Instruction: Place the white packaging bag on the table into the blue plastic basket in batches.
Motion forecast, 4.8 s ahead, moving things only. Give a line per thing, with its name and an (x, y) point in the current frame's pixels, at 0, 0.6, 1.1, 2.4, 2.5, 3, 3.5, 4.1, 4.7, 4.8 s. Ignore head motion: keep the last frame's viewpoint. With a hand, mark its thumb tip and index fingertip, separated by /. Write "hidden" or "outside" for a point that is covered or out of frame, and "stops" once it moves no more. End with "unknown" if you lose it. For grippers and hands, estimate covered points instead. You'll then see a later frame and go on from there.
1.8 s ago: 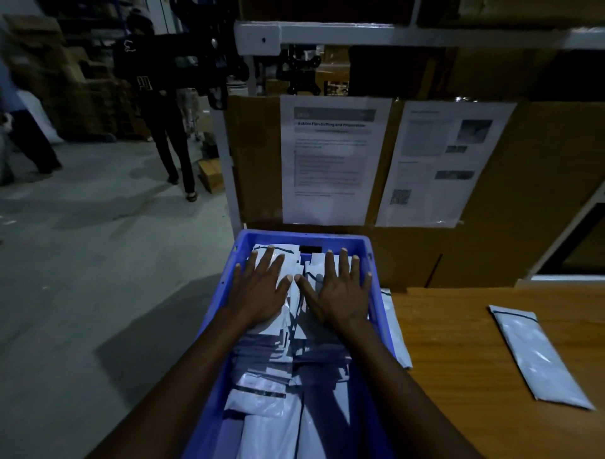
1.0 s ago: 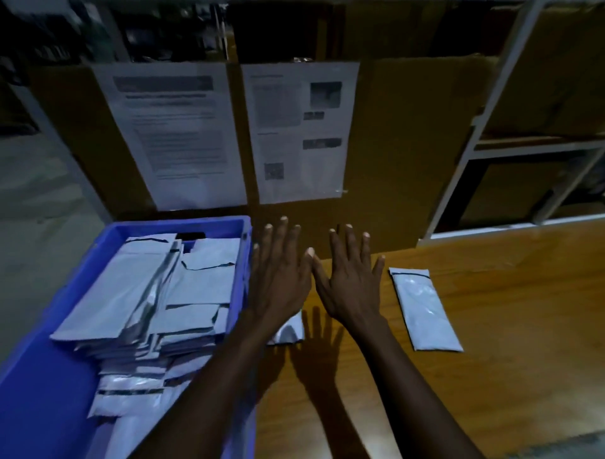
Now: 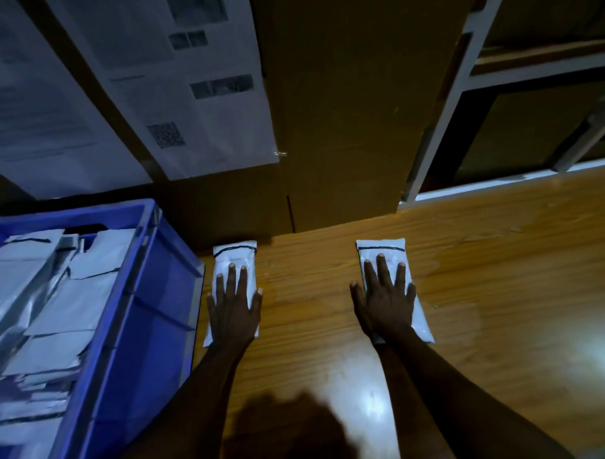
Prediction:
white packaging bag: (233, 292) (267, 302) (224, 263) outside outside outside outside stops
white packaging bag: (392, 289) (347, 300) (306, 255) (98, 268) (95, 271) (87, 290) stops
left hand: (259, 290)/(241, 267) (286, 308)/(279, 282) (247, 272)/(234, 238) (4, 281)/(7, 249) (11, 286)/(12, 254) (18, 296)/(17, 263) outside outside (24, 404)/outside outside
right hand: (355, 283)/(369, 262) (325, 303)/(332, 281) (287, 263)/(294, 236) (59, 276)/(88, 246) (53, 282)/(85, 249) (10, 306)/(81, 257) outside/(37, 243) outside/(44, 268) (90, 370)/(144, 275) (93, 349)/(130, 268)

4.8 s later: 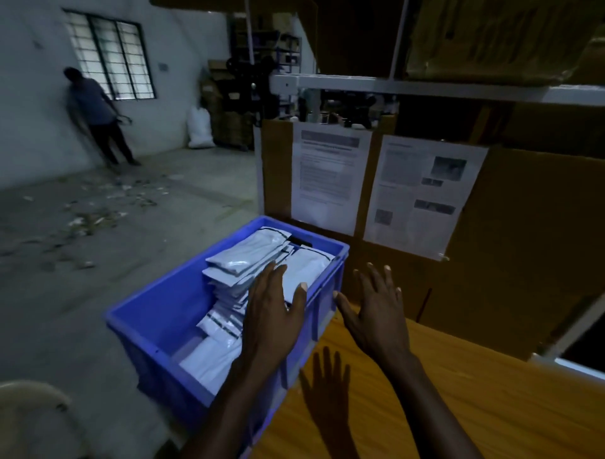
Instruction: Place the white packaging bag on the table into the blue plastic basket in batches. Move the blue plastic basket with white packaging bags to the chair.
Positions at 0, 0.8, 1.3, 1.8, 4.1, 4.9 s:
blue plastic basket: (232, 317) (232, 317) (254, 310) (248, 315) outside outside
left hand: (302, 284)/(284, 265) (178, 300)/(146, 292) (167, 333)/(131, 349) (152, 345)/(145, 360) outside outside
right hand: (337, 292)/(357, 268) (284, 239)/(296, 228) (286, 242)/(296, 236) (288, 237)/(294, 233) (25, 378)/(57, 392) (73, 405)/(91, 423)

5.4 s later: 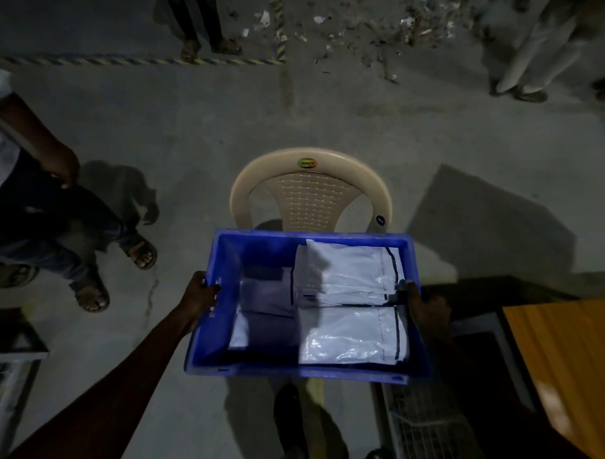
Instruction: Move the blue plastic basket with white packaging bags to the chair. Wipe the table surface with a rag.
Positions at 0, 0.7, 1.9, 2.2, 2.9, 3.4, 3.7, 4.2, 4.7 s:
blue plastic basket: (310, 305) (308, 319) (322, 317) stops
left hand: (218, 287)/(211, 284) (222, 301)/(223, 292) (277, 268)/(269, 247) (402, 273)/(392, 223) unknown
right hand: (410, 282)/(414, 300) (389, 298)/(389, 315) (374, 289)/(397, 268) (445, 299)/(495, 265) unknown

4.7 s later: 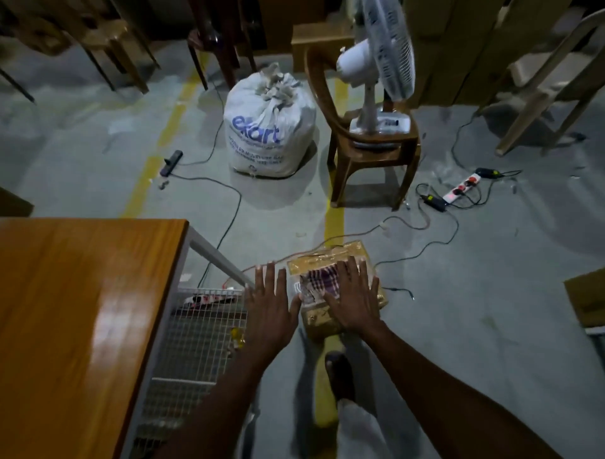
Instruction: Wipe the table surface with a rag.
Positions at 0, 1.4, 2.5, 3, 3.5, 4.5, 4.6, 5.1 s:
checkered rag: (323, 282) (329, 285) (113, 314) outside hidden hidden hidden hidden
left hand: (301, 294)/(282, 272) (312, 283)/(296, 267) (83, 362)/(31, 343) unknown
right hand: (326, 289)/(341, 261) (341, 275)/(340, 273) (90, 343)/(82, 320) unknown

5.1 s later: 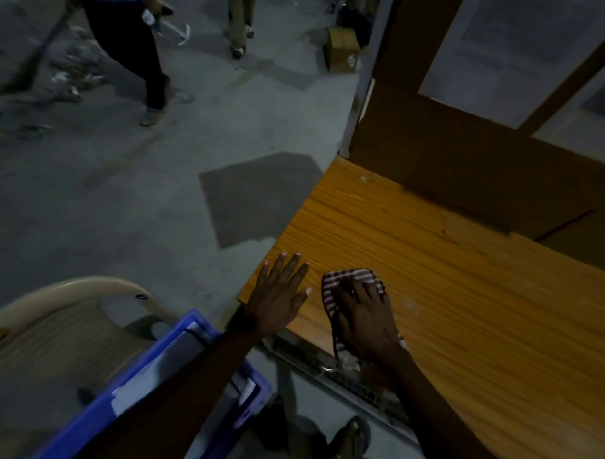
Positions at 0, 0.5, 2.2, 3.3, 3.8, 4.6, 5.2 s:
checkered rag: (359, 314) (340, 298) (358, 285) (386, 242) (408, 214) (379, 290) (377, 336)
left hand: (307, 290)/(304, 265) (300, 278)/(301, 253) (317, 259)/(315, 230) unknown
right hand: (339, 305)/(339, 289) (314, 286)/(331, 264) (336, 271)/(356, 253) (365, 227)/(381, 212) (390, 200)/(405, 189) (355, 275)/(374, 257) (352, 318)/(376, 296)

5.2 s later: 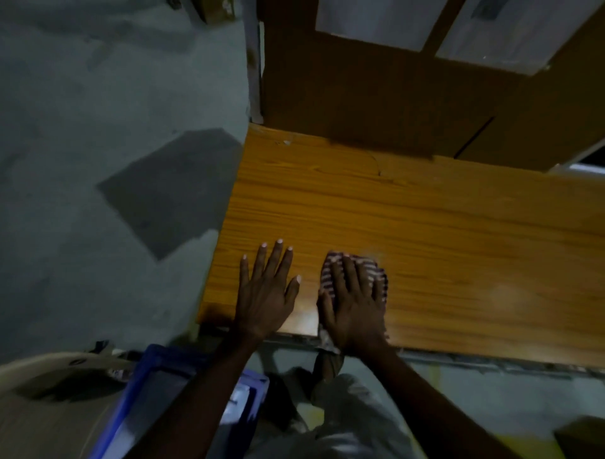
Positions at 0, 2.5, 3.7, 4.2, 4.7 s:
checkered rag: (353, 298) (401, 176) (445, 290) (476, 304) (467, 252)
left hand: (296, 278)/(286, 247) (365, 194)/(352, 172) (383, 276)/(376, 248) (402, 273)/(392, 244) (421, 248)/(409, 219)
right hand: (324, 291)/(339, 260) (383, 165)/(391, 151) (421, 279)/(431, 256) (450, 294)/(461, 269) (446, 240)/(452, 219)

